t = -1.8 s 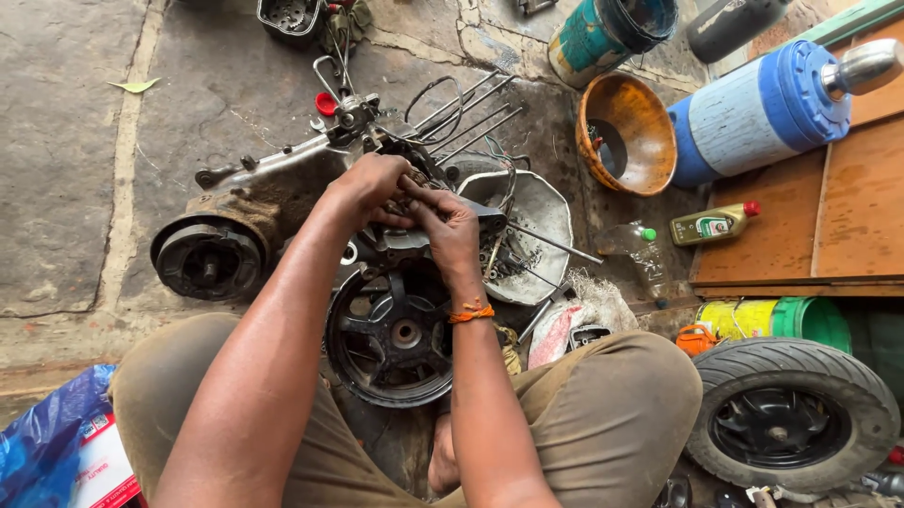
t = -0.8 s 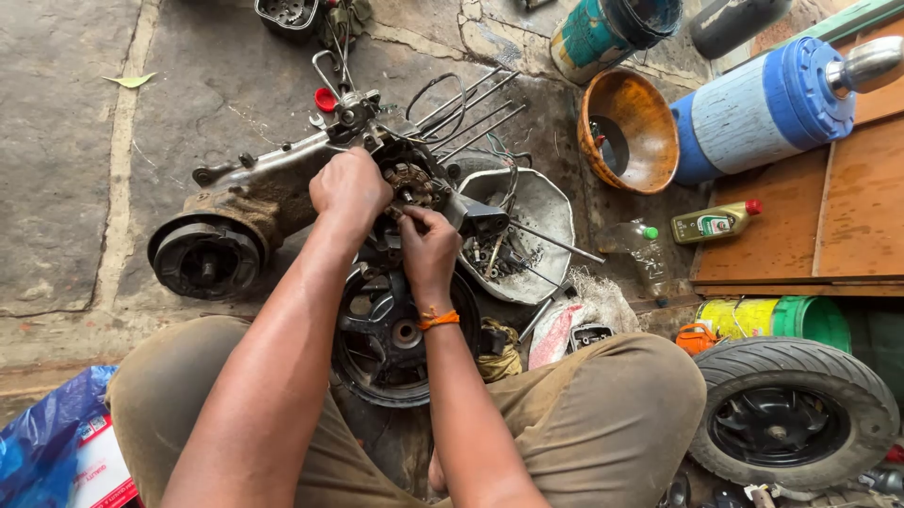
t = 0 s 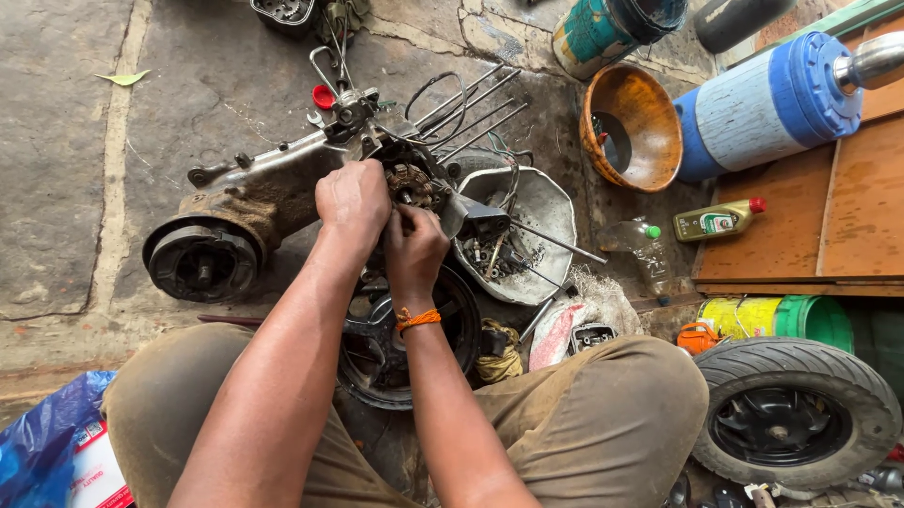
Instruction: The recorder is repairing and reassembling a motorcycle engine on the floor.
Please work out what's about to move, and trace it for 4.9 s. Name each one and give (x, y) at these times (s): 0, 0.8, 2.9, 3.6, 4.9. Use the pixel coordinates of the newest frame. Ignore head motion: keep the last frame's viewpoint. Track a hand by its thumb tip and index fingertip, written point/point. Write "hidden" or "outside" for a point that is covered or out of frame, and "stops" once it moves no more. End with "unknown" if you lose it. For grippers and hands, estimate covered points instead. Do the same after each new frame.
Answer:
T-handle socket wrench: hidden hidden (516, 435) (656, 437) (406, 263)
left hand: (369, 187)/(369, 186) (378, 168)/(377, 168) unknown
right hand: (397, 209)/(400, 206) (392, 209)/(398, 221) (524, 459)/(530, 459) (568, 376)/(574, 344) (411, 335)/(412, 308)

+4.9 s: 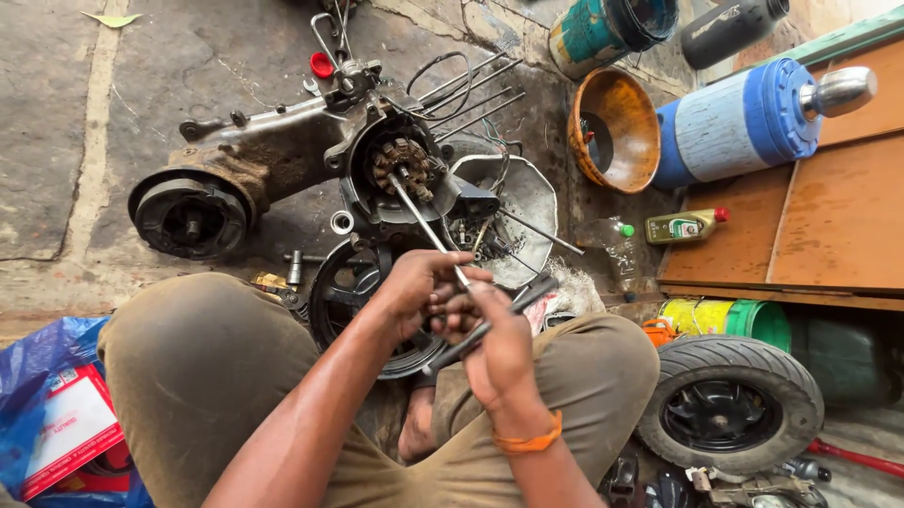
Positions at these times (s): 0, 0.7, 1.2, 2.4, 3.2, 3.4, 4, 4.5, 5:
T-handle socket wrench: (449, 260) (444, 269) (444, 268) (439, 286) (461, 277) (460, 274) (468, 266) (470, 263) (471, 258)
left hand: (445, 253)/(467, 258) (452, 245)/(458, 275) (446, 240)/(451, 261) (430, 236)/(436, 242) (454, 232)/(457, 235) (453, 230)/(458, 236) (459, 235)/(477, 242) (469, 232)/(478, 258) (469, 230)/(478, 248)
right hand: (455, 332)/(456, 305) (465, 338)/(482, 347) (468, 377)/(471, 388) (464, 359)/(479, 375) (495, 364)/(504, 333) (497, 357)/(509, 323) (518, 333)/(498, 363) (520, 343)/(517, 363) (520, 333)/(531, 338)

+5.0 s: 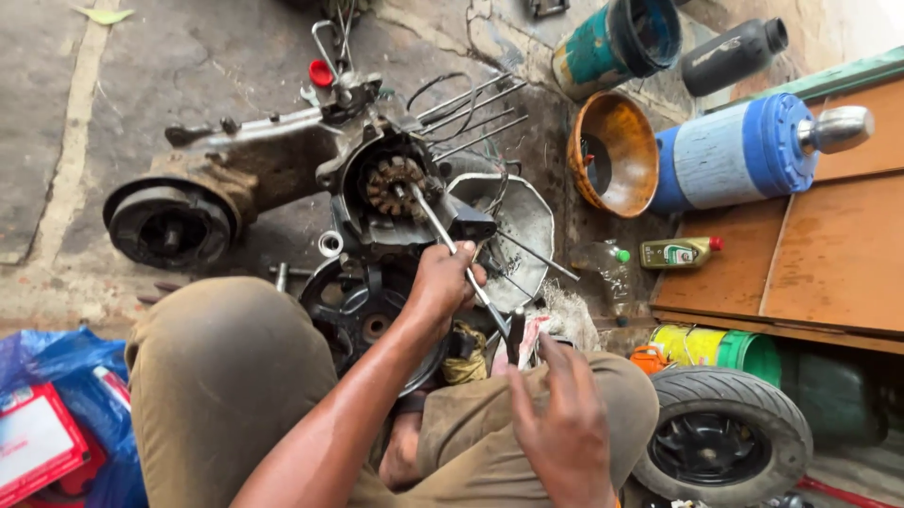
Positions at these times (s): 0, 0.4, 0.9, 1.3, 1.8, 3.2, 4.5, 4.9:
scooter engine crankcase assembly: (294, 164) (294, 164) (294, 164) (294, 164) (294, 164) (294, 164) (305, 145) (310, 142)
left hand: (467, 244)/(476, 262) (465, 240)/(474, 256) (466, 240)/(473, 250) (463, 234)/(472, 253) (449, 224)/(464, 249) (444, 229)/(457, 247) (398, 159)/(365, 141) (392, 154)/(363, 144)
right hand: (517, 354)/(527, 359) (530, 342)/(536, 351) (521, 351)/(547, 315) (502, 318)/(519, 317) (471, 303)/(473, 315) (504, 330)/(489, 291) (503, 300)/(526, 314) (505, 320)/(519, 316)

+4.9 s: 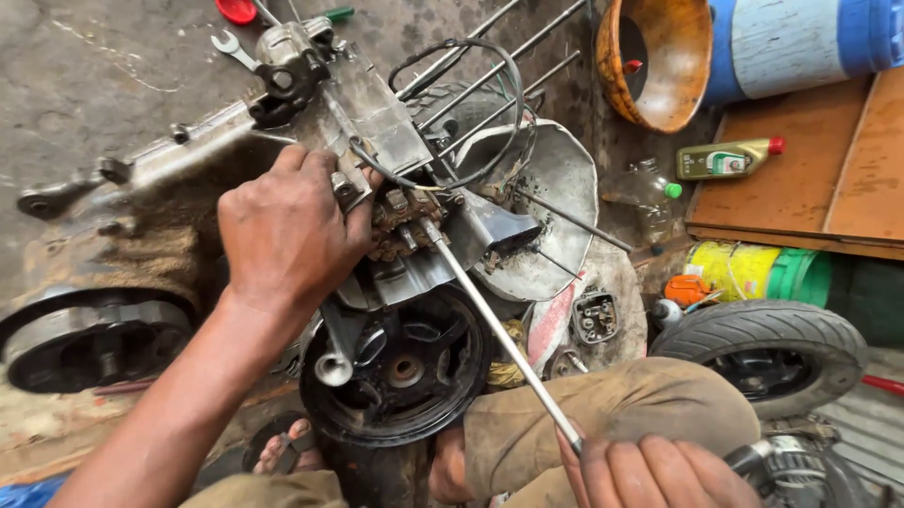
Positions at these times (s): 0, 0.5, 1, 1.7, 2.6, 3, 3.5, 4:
T-handle socket wrench: (508, 346) (517, 358) (512, 354) (533, 451) (520, 449) (507, 390) (497, 372) outside
scooter engine crankcase assembly: (240, 183) (246, 178) (226, 184) (262, 245) (262, 234) (269, 226) (244, 243) (236, 244)
left hand: (374, 188)/(325, 176) (380, 197)/(334, 164) (374, 191)/(341, 158) (402, 282)/(326, 221) (401, 274)/(323, 216) (389, 258)/(340, 208) (378, 276)/(315, 249) (367, 270)/(310, 240)
right hand: (575, 434)/(600, 446) (558, 415)/(592, 429) (564, 431)/(597, 446) (566, 500)/(569, 474) (572, 506)/(563, 476) (538, 445)/(561, 437) (560, 393)/(539, 422) outside

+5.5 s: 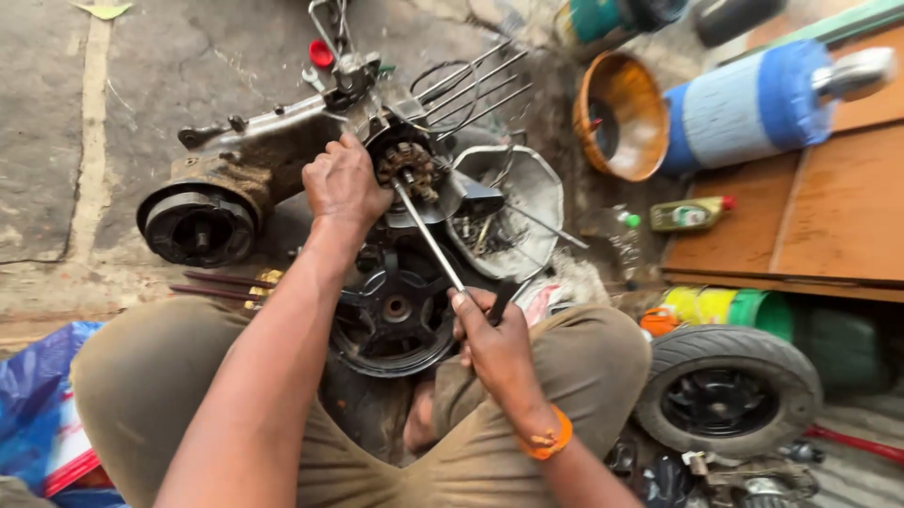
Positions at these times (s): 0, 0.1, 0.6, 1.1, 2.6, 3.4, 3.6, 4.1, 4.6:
T-handle socket wrench: (439, 255) (445, 265) (448, 258) (454, 246) (484, 244) (486, 237) (488, 232) (482, 235) (494, 327)
scooter engine crankcase assembly: (294, 155) (295, 160) (294, 157) (293, 155) (312, 159) (313, 159) (312, 155) (318, 149) (328, 179)
left hand: (385, 184)/(347, 152) (380, 187)/(344, 150) (385, 185)/(342, 147) (381, 184)/(353, 158) (420, 183)/(364, 102) (423, 184)/(371, 109) (422, 182)/(373, 110) (427, 175)/(382, 106) (408, 167)/(395, 171)
right hand: (466, 294)/(456, 294) (474, 307)/(475, 289) (485, 307)/(469, 269) (476, 282)/(496, 290) (500, 283)/(514, 280) (521, 276)/(526, 273) (507, 272)/(526, 279) (495, 268)/(520, 289) (493, 295)/(513, 322)

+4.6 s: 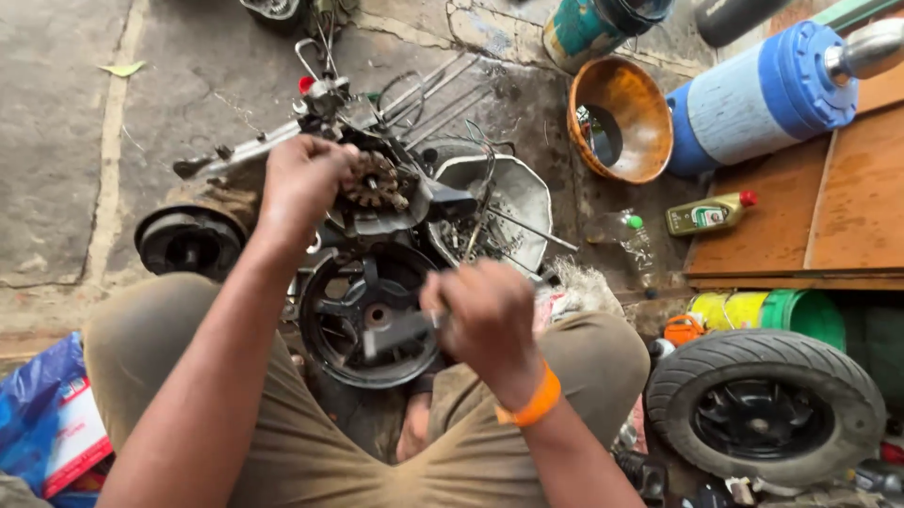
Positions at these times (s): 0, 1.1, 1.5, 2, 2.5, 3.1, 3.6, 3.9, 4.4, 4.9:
scooter engine crankcase assembly: (290, 176) (278, 153) stops
left hand: (352, 153)/(343, 159) (407, 185)/(413, 206) (414, 198)/(394, 211) (411, 192)/(400, 208) (406, 191)/(404, 208) (408, 189)/(403, 200) (402, 191)/(405, 204) (400, 193)/(406, 206) stops
right hand: (428, 271)/(452, 299) (415, 208)/(414, 201) (426, 165)/(427, 159) (414, 172)/(416, 165) (412, 173)/(413, 166) (412, 173)/(415, 167) (411, 174)/(419, 176) stops

